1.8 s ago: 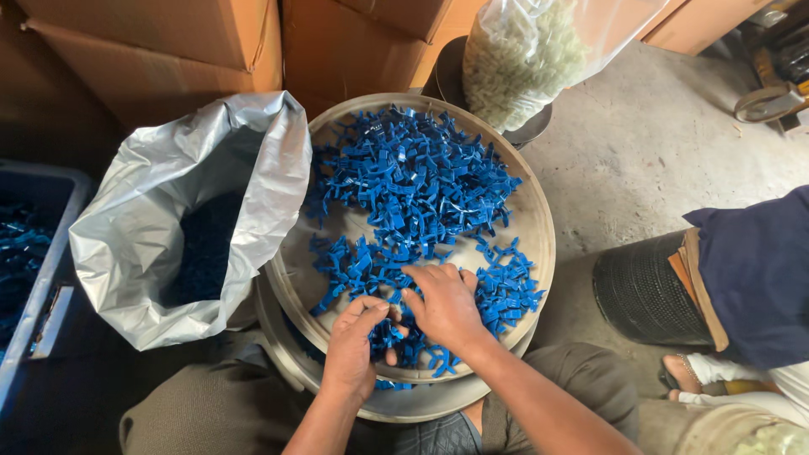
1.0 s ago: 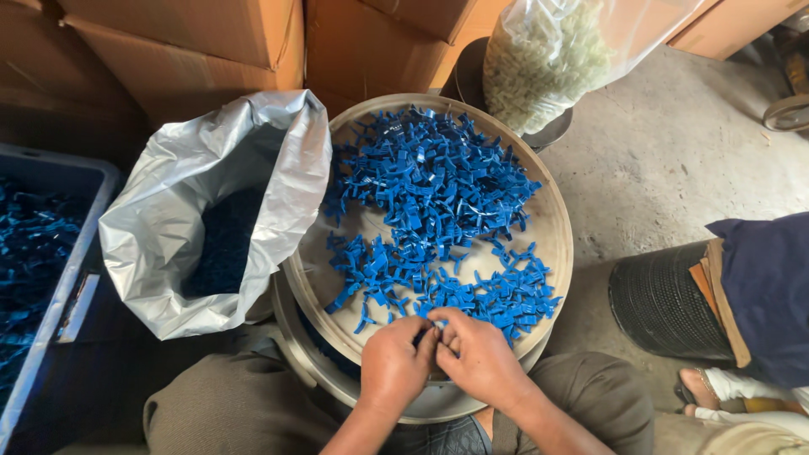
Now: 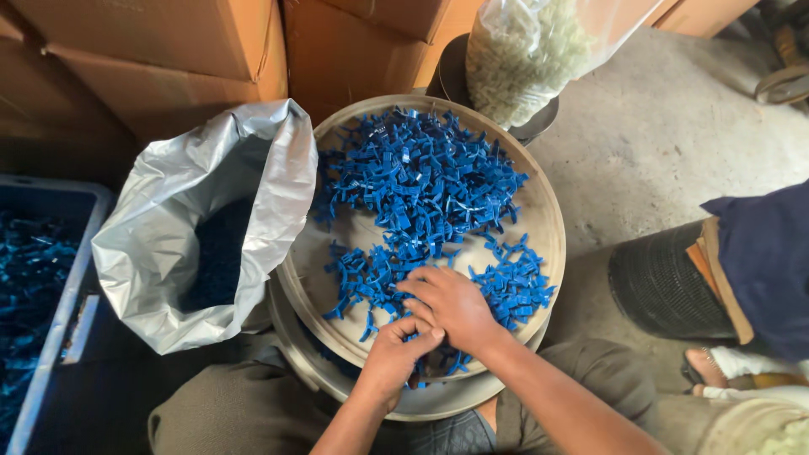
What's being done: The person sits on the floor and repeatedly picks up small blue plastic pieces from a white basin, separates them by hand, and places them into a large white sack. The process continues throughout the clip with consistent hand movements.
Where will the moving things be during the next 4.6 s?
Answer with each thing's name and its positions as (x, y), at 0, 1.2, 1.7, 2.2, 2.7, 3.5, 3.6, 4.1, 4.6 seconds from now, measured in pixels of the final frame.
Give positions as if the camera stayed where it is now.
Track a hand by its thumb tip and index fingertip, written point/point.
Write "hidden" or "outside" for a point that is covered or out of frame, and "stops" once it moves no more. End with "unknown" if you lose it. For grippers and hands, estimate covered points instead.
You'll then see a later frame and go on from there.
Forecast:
handful of small blue plastic pieces: (418, 359) (435, 347) (383, 325) (409, 330) (423, 328) (350, 321) (359, 322) (420, 339) (417, 333)
left hand: (437, 329)/(434, 342) (444, 339)/(439, 358) (370, 294)/(381, 287) (405, 304)/(407, 304) (426, 322)/(422, 315) (349, 292)/(343, 291) (358, 292)/(354, 293) (427, 313)/(421, 315) (410, 306)/(416, 323)
right hand: (411, 307)/(405, 289) (441, 338)/(443, 325) (392, 284)/(402, 269) (419, 338)/(418, 328) (435, 332)/(444, 319) (393, 313)/(385, 299) (409, 315)/(405, 300) (447, 342)/(438, 329) (433, 334)/(428, 314)

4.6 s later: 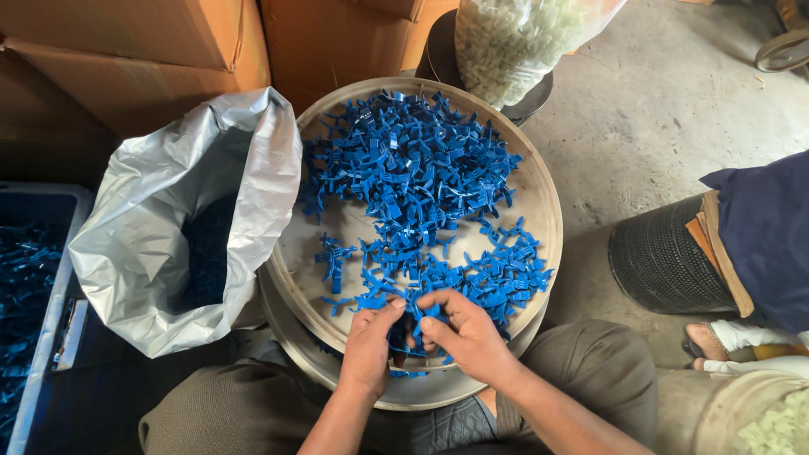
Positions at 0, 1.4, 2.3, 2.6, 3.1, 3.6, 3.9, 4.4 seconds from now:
handful of small blue plastic pieces: (407, 326) (408, 327) (434, 337) (429, 362) (419, 353) (365, 374) (322, 364) (111, 288)
left hand: (399, 299)/(405, 316) (420, 324)/(421, 330) (443, 363)/(444, 365) (442, 361)/(448, 358) (421, 323)/(424, 335) (365, 334)/(369, 344) (319, 331)/(322, 321) (60, 273)/(75, 271)
right hand: (423, 326)/(417, 306) (430, 352)/(429, 334) (422, 353)/(423, 333) (459, 302)/(458, 313) (458, 286)/(452, 295) (476, 294)/(476, 293) (509, 272)/(512, 267) (478, 282)/(492, 251)

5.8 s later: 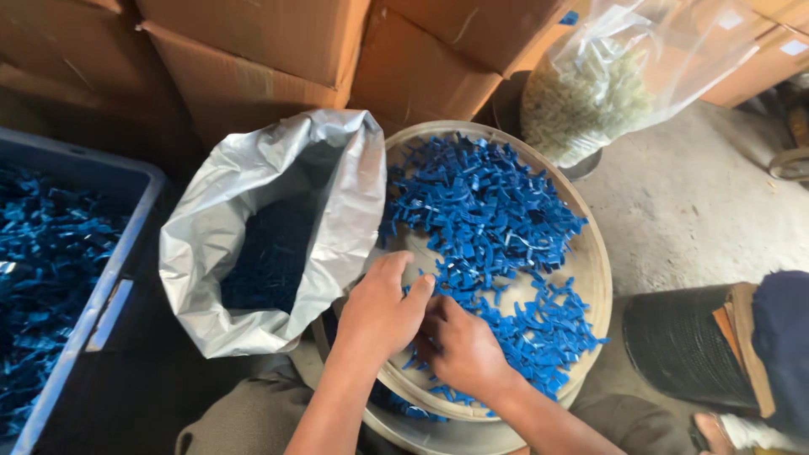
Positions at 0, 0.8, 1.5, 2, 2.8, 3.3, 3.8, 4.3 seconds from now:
small bunch of blue plastic pieces: hidden (470, 319) (474, 319) (472, 315) (479, 309) (490, 332) (488, 309) (412, 284)
left hand: (424, 274)/(403, 261) (465, 288)/(465, 312) (467, 284)/(477, 309) (455, 279)/(468, 299) (465, 288)/(459, 292) (491, 295)/(496, 313) (484, 277)/(474, 305) (395, 235)/(408, 250)
right hand: (420, 345)/(417, 333) (480, 326)/(477, 300) (486, 327)/(485, 304) (501, 322)/(503, 307) (512, 308)/(512, 300) (496, 319)/(496, 305) (488, 310)/(496, 292) (497, 322)/(498, 308)

